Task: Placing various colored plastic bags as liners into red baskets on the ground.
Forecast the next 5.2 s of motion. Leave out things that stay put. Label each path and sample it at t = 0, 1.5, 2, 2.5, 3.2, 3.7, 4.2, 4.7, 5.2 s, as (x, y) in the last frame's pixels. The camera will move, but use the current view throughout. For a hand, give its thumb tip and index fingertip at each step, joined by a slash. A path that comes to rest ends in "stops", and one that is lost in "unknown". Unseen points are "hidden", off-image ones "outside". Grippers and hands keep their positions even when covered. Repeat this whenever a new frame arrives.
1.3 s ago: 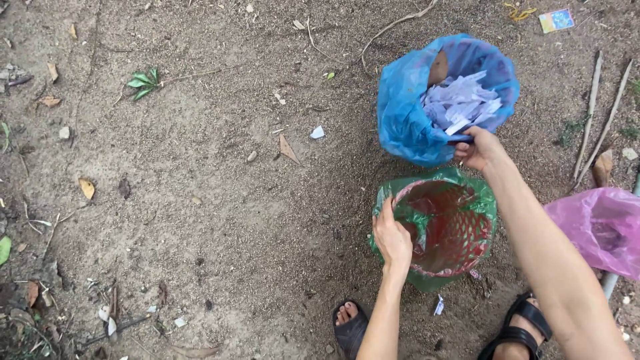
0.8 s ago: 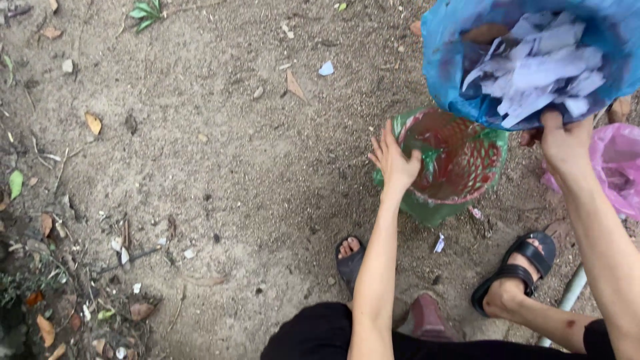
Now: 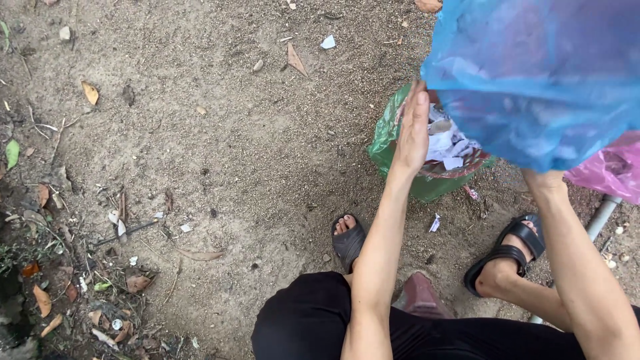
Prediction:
blue plastic bag: (535, 80) (447, 149) (447, 158) (433, 154) (421, 129) (426, 127) (401, 150) (335, 120) (254, 140)
green plastic bag: (425, 155) (384, 19) outside (441, 47) stops
red plastic basket: (535, 75) (450, 147) (451, 162) (441, 154) (434, 120) (440, 130) (429, 134) stops
red plastic basket: (440, 150) (384, 15) outside (444, 40) stops
pile of paper scraps with a dry leaf: (448, 140) (384, 1) outside (460, 12) stops
left hand: (422, 97)/(422, 75) (378, 49)/(344, 49) (445, 25)/(414, 29) (417, 67)/(385, 48) (366, 126)/(365, 129) (404, 116)/(393, 102) (428, 121)/(409, 98) (357, 115)/(335, 95) (333, 135)/(300, 127)
right hand: (530, 130)/(530, 124) (497, 145)/(533, 119) (489, 162)/(503, 123) (489, 154)/(502, 116) (494, 134)/(492, 130) (474, 140)/(459, 137) (474, 144)/(471, 132) (446, 153)/(451, 132) (458, 156)/(463, 138)

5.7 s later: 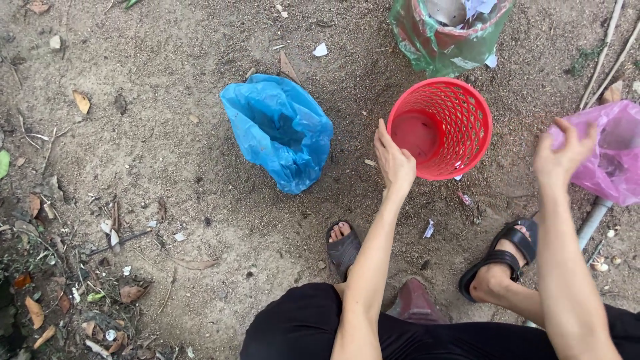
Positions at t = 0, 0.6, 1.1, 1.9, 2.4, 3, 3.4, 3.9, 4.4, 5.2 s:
pink plastic bag: (605, 150) (562, 100) (463, 116) (459, 140) (452, 154) (443, 149) (442, 159) (439, 171) (447, 177) (461, 200)
red plastic basket: (439, 128) (437, 123) (435, 130) (435, 130) (435, 130) (435, 130) (435, 130) (444, 173) (446, 180) (459, 210)
left hand: (403, 148)/(378, 120) (404, 146)/(379, 119) (396, 129)/(392, 125) (404, 166)/(403, 155) (386, 165)/(384, 159) (382, 132)/(379, 118) (384, 125)/(389, 129) (380, 131)/(390, 144) (400, 139)/(402, 144) (417, 155)/(418, 159)
right hand: (545, 138)/(550, 127) (592, 123)/(581, 111) (438, 171)/(425, 166) (522, 140)/(497, 136) (498, 150)/(488, 141) (495, 142)/(488, 136) (487, 147)/(475, 141) (479, 149)/(468, 149) (488, 153)/(472, 149) (505, 151)/(485, 150)

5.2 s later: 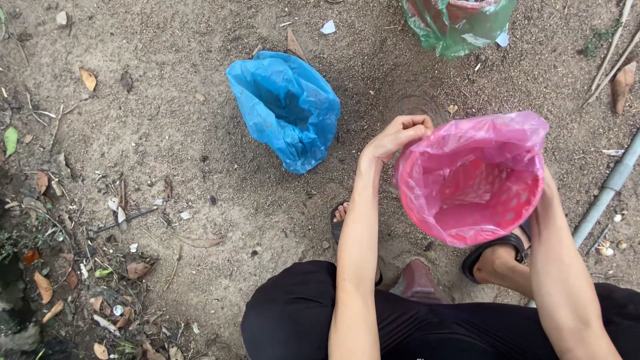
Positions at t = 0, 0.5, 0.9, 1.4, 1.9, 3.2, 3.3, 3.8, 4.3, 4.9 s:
green plastic bag: (459, 24) (459, 24) (459, 24) (459, 24) (459, 24) outside (565, 3) (532, 66) (540, 74) (598, 63)
pink plastic bag: (472, 178) (466, 162) (472, 100) (452, 112) (449, 115) (457, 111) (461, 112) (453, 122) stops
red plastic basket: (472, 183) (466, 166) (473, 102) (451, 111) (449, 115) (457, 111) (461, 112) (453, 122) stops
red plastic basket: (461, 18) (461, 18) (461, 18) (461, 18) (461, 18) outside (570, 1) (538, 69) (552, 75) (604, 66)
pile of paper scraps with a dry leaf: outside outside outside outside outside outside outside (465, 127) (424, 100) (424, 100)
left hand: (429, 131)/(429, 136) (405, 121)/(407, 126) (400, 102)/(389, 96) (415, 125)/(376, 106) (417, 124)/(403, 93) (407, 122)/(393, 91) (414, 119)/(394, 88) (429, 74)/(436, 67) (461, 80)/(475, 72) (496, 96)/(497, 74)
right hand: (520, 129)/(500, 129) (515, 130)/(496, 129) (503, 125)/(480, 119) (521, 149)/(524, 138) (505, 116)/(524, 94) (527, 58)/(528, 55) (546, 76)/(547, 66) (526, 127)/(591, 110) (510, 127)/(527, 117) (583, 117)/(586, 101)

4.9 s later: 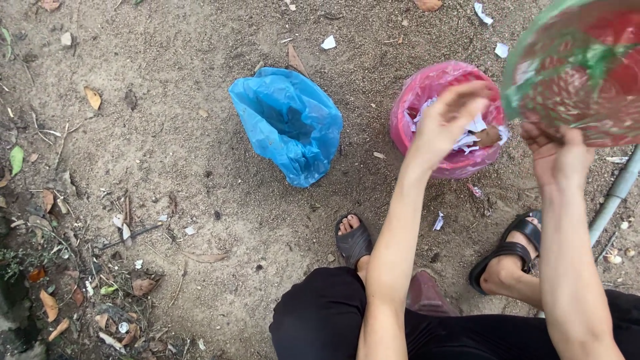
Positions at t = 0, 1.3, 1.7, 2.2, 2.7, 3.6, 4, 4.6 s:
green plastic bag: (575, 75) (436, 137) (435, 144) (428, 167) (428, 167) (443, 110) (457, 97) (456, 108)
pink plastic bag: (447, 118) (364, 46) (369, 24) outside outside (454, 22) stops
red plastic basket: (447, 118) (364, 48) (369, 26) outside outside (446, 27) stops
red plastic basket: (580, 78) (434, 142) (434, 147) (431, 167) (431, 167) (443, 113) (442, 123) (429, 142)
pile of paper scraps with a dry leaf: (468, 132) (370, 52) (372, 26) outside (468, 2) hidden hidden (462, 6)
left hand: (481, 107)/(481, 87) (358, 97)/(325, 94) (363, 72)/(328, 69) (440, 34)/(403, 19) (438, 42)/(399, 28) (401, 124)/(380, 112) (421, 120)/(420, 102) (406, 147)/(383, 114)
right hand: (565, 125)/(567, 110) (471, 156)/(467, 165) (477, 155)/(471, 166) (505, 142)/(493, 138) (497, 143)/(487, 137) (508, 124)/(508, 112) (504, 130)/(516, 101) (489, 133)/(491, 126)

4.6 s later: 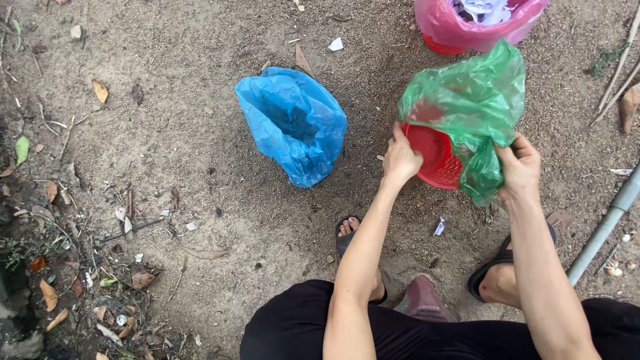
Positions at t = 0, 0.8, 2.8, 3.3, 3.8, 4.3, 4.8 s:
blue plastic bag: (293, 124) (293, 124) (293, 124) (293, 124) (293, 124) (287, 126) (300, 99)
green plastic bag: (468, 112) (580, 106) hidden (593, 157) (591, 151) (612, 158) (612, 158)
red plastic basket: (440, 145) (457, 168) (436, 170) (469, 126) (457, 139) stops
left hand: (417, 150)/(394, 116) (462, 156)/(467, 128) (488, 171)/(479, 163) (420, 131)/(415, 105) (347, 132)/(339, 123) (343, 144)/(338, 136) (340, 120)/(315, 106)
right hand: (502, 138)/(504, 131) outside/(629, 138) unknown

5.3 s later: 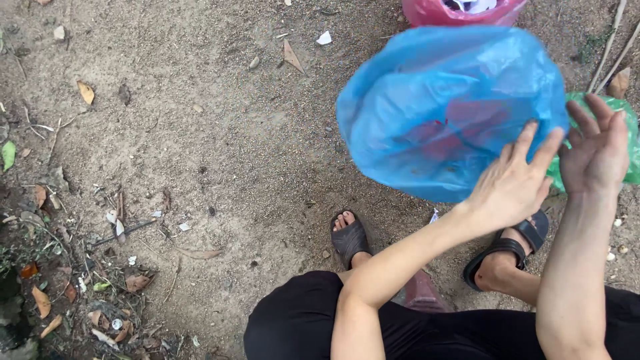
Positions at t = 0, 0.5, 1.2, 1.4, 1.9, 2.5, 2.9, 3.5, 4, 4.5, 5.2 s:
blue plastic bag: (450, 112) (452, 136) (480, 122) (469, 132) (469, 139) (469, 119) (471, 131) (461, 136) (465, 127) (471, 111) (476, 106)
pink plastic bag: (464, 12) (464, 12) (464, 12) (464, 12) (464, 12) (464, 12) (464, 12) (464, 12) (464, 12) (464, 12) outside
red plastic basket: (462, 13) (462, 13) (462, 13) (462, 13) (462, 13) (462, 13) (462, 13) (462, 13) (462, 13) (462, 13) outside
red plastic basket: (455, 125) (455, 125) (455, 125) (455, 125) (455, 125) (488, 106) (479, 125) (482, 124) (484, 112) (481, 100) (497, 82)
pile of paper scraps with a dry leaf: (470, 5) (470, 5) (470, 5) (470, 5) (470, 5) (470, 5) (470, 5) (470, 5) (470, 5) (470, 5) outside
left hand: (546, 175)/(553, 131) (380, 104)/(358, 86) (416, 77)/(413, 74) (401, 85)/(399, 81) (396, 78)/(388, 74) (493, 166)/(463, 142) (445, 143)/(437, 132) (461, 121)/(456, 102) (418, 117)/(406, 97) (426, 114)/(413, 106) (487, 10)/(442, 16)
right hand: (614, 118)/(594, 98) (527, 134)/(531, 124) (544, 143)/(545, 142) (528, 146)/(526, 145) (564, 140)/(574, 130) (480, 145)/(498, 116) (515, 131)/(523, 110) (476, 165)/(496, 121) (474, 184)/(530, 116) (474, 164)/(504, 110) (471, 165)/(461, 152)

